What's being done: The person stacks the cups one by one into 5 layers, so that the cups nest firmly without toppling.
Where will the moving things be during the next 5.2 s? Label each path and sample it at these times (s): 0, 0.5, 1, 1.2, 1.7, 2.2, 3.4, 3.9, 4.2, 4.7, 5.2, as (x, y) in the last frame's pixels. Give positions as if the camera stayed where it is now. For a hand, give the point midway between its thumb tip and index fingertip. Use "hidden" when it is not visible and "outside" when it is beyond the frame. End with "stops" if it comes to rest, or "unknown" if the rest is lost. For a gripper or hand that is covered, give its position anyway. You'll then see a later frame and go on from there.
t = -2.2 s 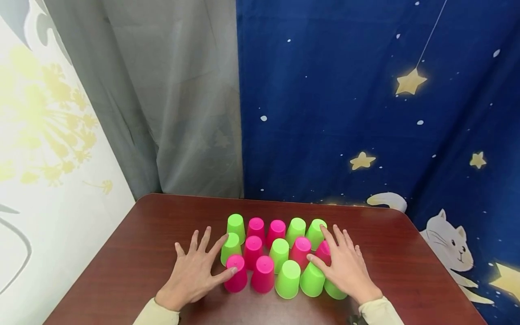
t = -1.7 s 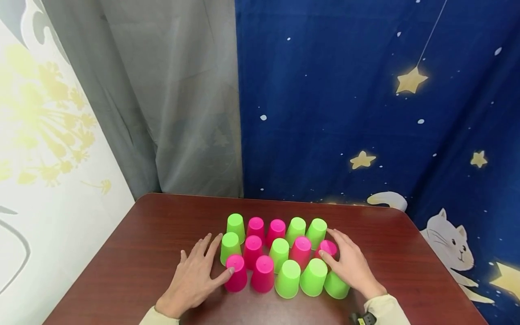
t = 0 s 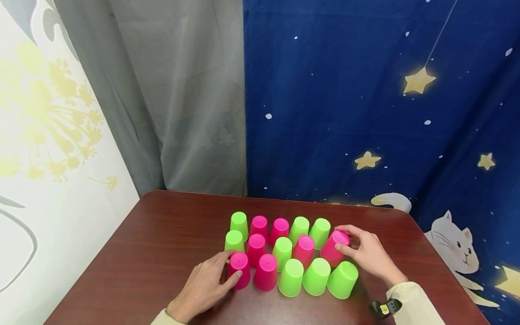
pink plastic cup: (336, 246) (335, 234) (333, 218) (325, 212) (303, 198) (290, 200) (280, 203) stops
pink plastic cup: (239, 271) (239, 271) (239, 271) (239, 271) (239, 271) (239, 271) (239, 271) (239, 271) (239, 273) (228, 275) (213, 267)
left hand: (234, 265) (234, 265) (234, 265) (234, 266) (234, 266) (235, 266) (235, 265) (236, 265) (235, 267) (225, 268) (208, 259)
right hand: (330, 238) (332, 224) (329, 208) (322, 202) (298, 189) (283, 192) (275, 195) (278, 190) (289, 186) (309, 196) (328, 214)

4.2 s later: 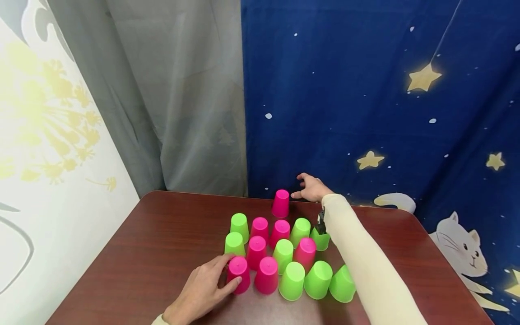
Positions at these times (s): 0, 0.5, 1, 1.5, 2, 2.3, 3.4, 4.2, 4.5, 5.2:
pink plastic cup: (238, 275) (227, 278) (212, 269) (209, 247) (218, 227) (222, 219) (250, 206) (258, 205) (258, 205) (263, 203)
left hand: (234, 270) (224, 271) (207, 262) (204, 240) (212, 218) (217, 212) (244, 199) (253, 198) stops
right hand: (290, 186) (310, 197) (329, 215) (333, 239) (339, 264) (342, 274) stops

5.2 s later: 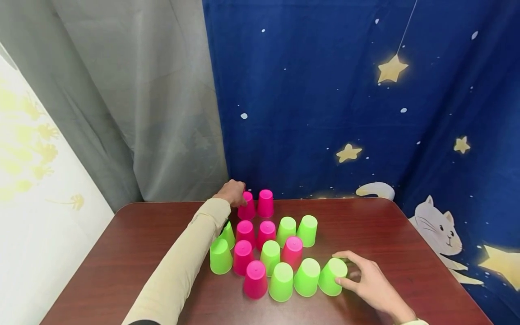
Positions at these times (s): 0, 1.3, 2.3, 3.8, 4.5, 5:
green plastic cup: (332, 277) (333, 263) (321, 228) (287, 200) (283, 204) (282, 204)
left hand: (239, 201) (213, 213) (215, 245) stops
right hand: (329, 270) (329, 256) (317, 221) (281, 193) stops

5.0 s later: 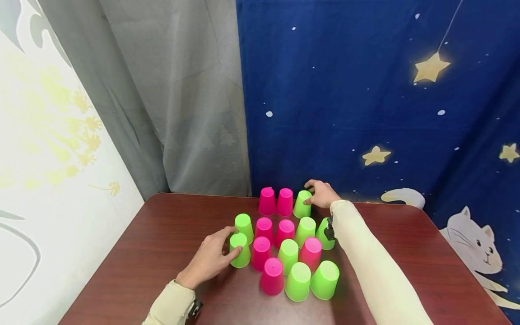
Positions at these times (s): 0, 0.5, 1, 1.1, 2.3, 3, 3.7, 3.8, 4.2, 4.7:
green plastic cup: (240, 250) (238, 250) (218, 239) (217, 235) (243, 203) (249, 202) stops
green plastic cup: (324, 235) (324, 235) (324, 235) (324, 235) (324, 235) (327, 234) (326, 233) (326, 233) (327, 229) (326, 216)
left hand: (236, 241) (233, 243) (214, 232) (213, 228) (238, 196) (243, 195) (242, 194) (241, 194) (238, 200) (239, 221)
right hand: (300, 195) (313, 198) (323, 216) (323, 219) (323, 226) (322, 227) (323, 227) (323, 226) (323, 221) (324, 208)

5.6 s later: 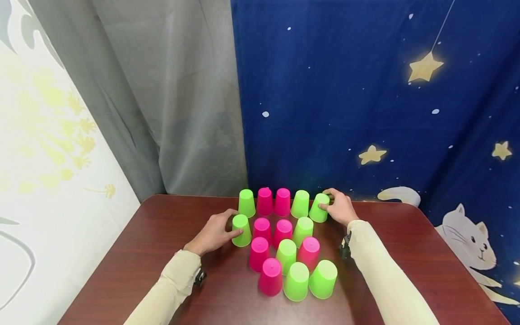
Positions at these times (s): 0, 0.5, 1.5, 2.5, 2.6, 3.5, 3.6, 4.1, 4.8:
green plastic cup: (241, 230) (240, 222) (253, 185) stops
green plastic cup: (323, 279) (323, 279) (323, 279) (323, 279) (323, 279) (324, 279) (326, 278) (329, 273) (330, 248)
left hand: (236, 224) (236, 216) (248, 177) (249, 174) (249, 174) (237, 183) (236, 188) (240, 230) (257, 247)
right hand: (318, 200) (322, 200) (323, 253) (317, 276) (317, 275) (321, 272) (322, 271) (325, 266) (326, 241)

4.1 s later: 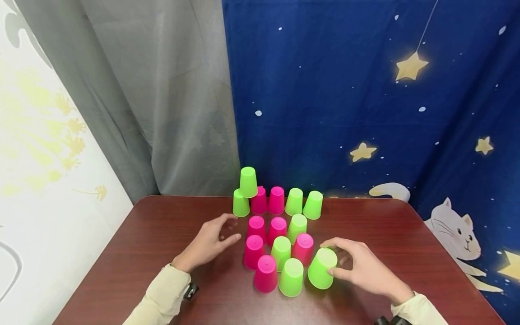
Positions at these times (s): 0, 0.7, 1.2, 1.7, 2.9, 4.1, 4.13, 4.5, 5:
green plastic cup: (323, 268) (323, 244) (308, 220) (298, 199) (273, 181) stops
left hand: (234, 229) (252, 245) (253, 245) (253, 245) (253, 245) (253, 245) (253, 245) (254, 245) (251, 241)
right hand: (318, 261) (319, 236) (304, 211) (294, 189) (268, 173) (265, 170) (265, 170) (272, 169) (289, 181)

